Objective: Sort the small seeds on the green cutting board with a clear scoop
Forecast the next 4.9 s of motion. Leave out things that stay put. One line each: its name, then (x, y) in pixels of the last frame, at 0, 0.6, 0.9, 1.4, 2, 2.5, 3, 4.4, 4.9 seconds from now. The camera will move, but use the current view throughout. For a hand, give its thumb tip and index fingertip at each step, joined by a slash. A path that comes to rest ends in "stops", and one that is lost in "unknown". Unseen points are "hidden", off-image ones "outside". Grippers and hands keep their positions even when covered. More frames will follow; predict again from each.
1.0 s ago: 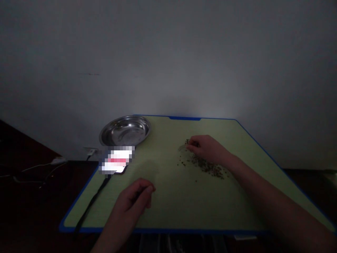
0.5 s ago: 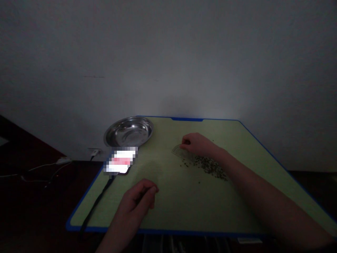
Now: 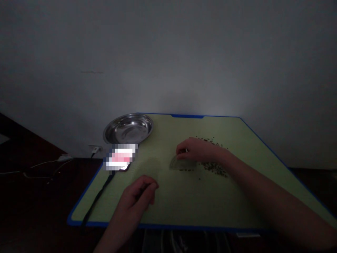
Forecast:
clear semicircular plastic scoop: (182, 163) (217, 176) (222, 179) (206, 175) (205, 177) (197, 176) (187, 186) (190, 212) (210, 200)
right hand: (177, 158)/(178, 160) (212, 167)/(215, 172) (215, 170)/(217, 176) (202, 166)/(204, 170) (199, 168)/(202, 172) (191, 167)/(193, 170) (179, 178)/(180, 179) (183, 207)/(183, 208) (206, 191)/(206, 197)

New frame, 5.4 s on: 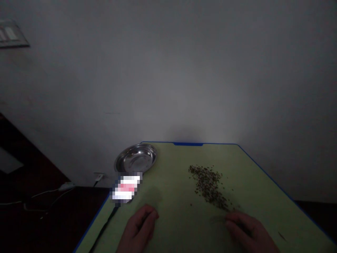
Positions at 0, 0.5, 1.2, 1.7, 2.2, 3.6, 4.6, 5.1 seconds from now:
clear semicircular plastic scoop: (227, 226) (224, 237) (210, 227) (210, 211) (208, 208) (237, 221) (240, 185) (245, 224)
left hand: (160, 210)/(155, 226) (160, 209)/(154, 229) (161, 214)/(156, 232) (161, 215)/(157, 233) (160, 216)/(158, 232) (161, 213)/(157, 230) (160, 211)/(155, 228) (161, 211)/(156, 227)
right hand: (223, 224)/(221, 231) (221, 223)/(221, 234) (207, 216)/(206, 224) (208, 197)/(209, 203) (205, 196)/(205, 201) (233, 207)/(234, 218) (238, 179)/(238, 182) (243, 212)/(246, 219)

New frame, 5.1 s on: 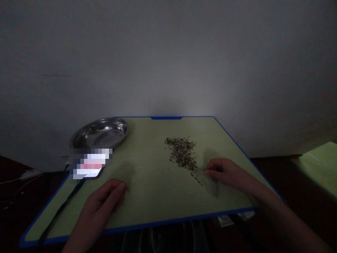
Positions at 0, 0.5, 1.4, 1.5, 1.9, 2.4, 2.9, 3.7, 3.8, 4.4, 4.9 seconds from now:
clear semicircular plastic scoop: (207, 181) (204, 187) (180, 200) (178, 201) (190, 198) (187, 203) (187, 205) (179, 208) (180, 203) (186, 182) (184, 167)
right hand: (207, 172)/(209, 177) (203, 176)/(204, 181) (177, 189)/(177, 194) (176, 191)/(176, 195) (188, 189)/(189, 195) (185, 191)/(187, 197) (186, 193)/(186, 200) (177, 197)/(178, 203) (179, 192)/(180, 198) (186, 174)/(187, 179) (183, 159)/(185, 164)

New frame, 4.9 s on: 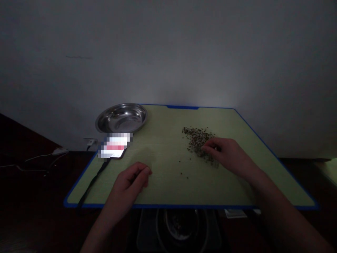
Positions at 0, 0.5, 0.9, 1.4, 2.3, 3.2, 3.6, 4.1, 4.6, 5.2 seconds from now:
clear semicircular plastic scoop: (204, 155) (208, 159) (193, 159) (189, 166) (190, 196) (206, 146) (215, 130) (215, 131) (209, 141) (217, 154)
pile of small dark seeds: (200, 142) (199, 142) (198, 140) (198, 140) (198, 140) (198, 139) (203, 136) (203, 136) (199, 138) (201, 143)
left hand: (150, 168)/(148, 180) (150, 169)/(149, 180) (150, 169)/(150, 180) (150, 170)/(149, 182) (151, 170)/(150, 180) (151, 168)/(149, 181) (151, 168)/(148, 182) (149, 169)/(148, 181) (151, 169)/(149, 180) (153, 176)/(156, 177)
right hand: (204, 147)/(205, 153) (204, 151)/(205, 156) (192, 151)/(192, 156) (188, 158)/(189, 162) (187, 185)/(188, 191) (206, 141)/(208, 144) (216, 123)/(217, 127) (214, 128)/(215, 131) (208, 135)/(210, 139) (218, 148)/(220, 153)

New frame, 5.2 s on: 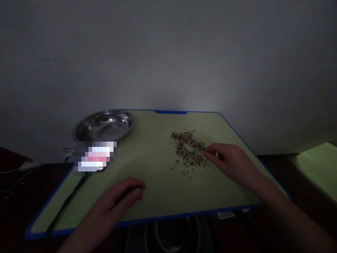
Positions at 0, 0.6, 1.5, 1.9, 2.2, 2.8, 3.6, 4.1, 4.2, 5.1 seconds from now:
clear semicircular plastic scoop: (204, 159) (204, 175) (179, 204) (192, 192) (186, 198) (175, 190) (203, 168) (199, 162) (198, 163) (188, 163)
right hand: (204, 153)/(207, 158) (202, 163)/(204, 169) (175, 192)/(176, 197) (187, 181)/(189, 187) (181, 187)/(183, 191) (172, 181)/(174, 185) (197, 162)/(200, 167) (196, 154)/(198, 159) (196, 155)/(196, 160) (186, 156)/(188, 160)

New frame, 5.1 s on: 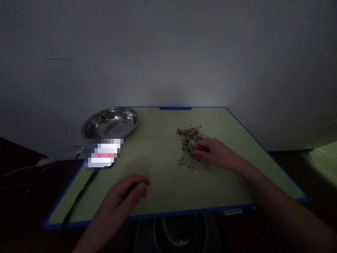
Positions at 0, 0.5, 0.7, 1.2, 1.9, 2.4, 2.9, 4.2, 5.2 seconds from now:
clear semicircular plastic scoop: (194, 160) (190, 156) (189, 165) (191, 176) (190, 191) (193, 192) (195, 182) (216, 145) (209, 170)
right hand: (193, 152)/(194, 156) (187, 149)/(189, 152) (186, 155)/(188, 158) (188, 166)/(191, 170) (187, 179)/(189, 183) (187, 180)/(191, 186) (189, 173)/(192, 177) (214, 138)/(219, 145) (211, 158)/(215, 165)

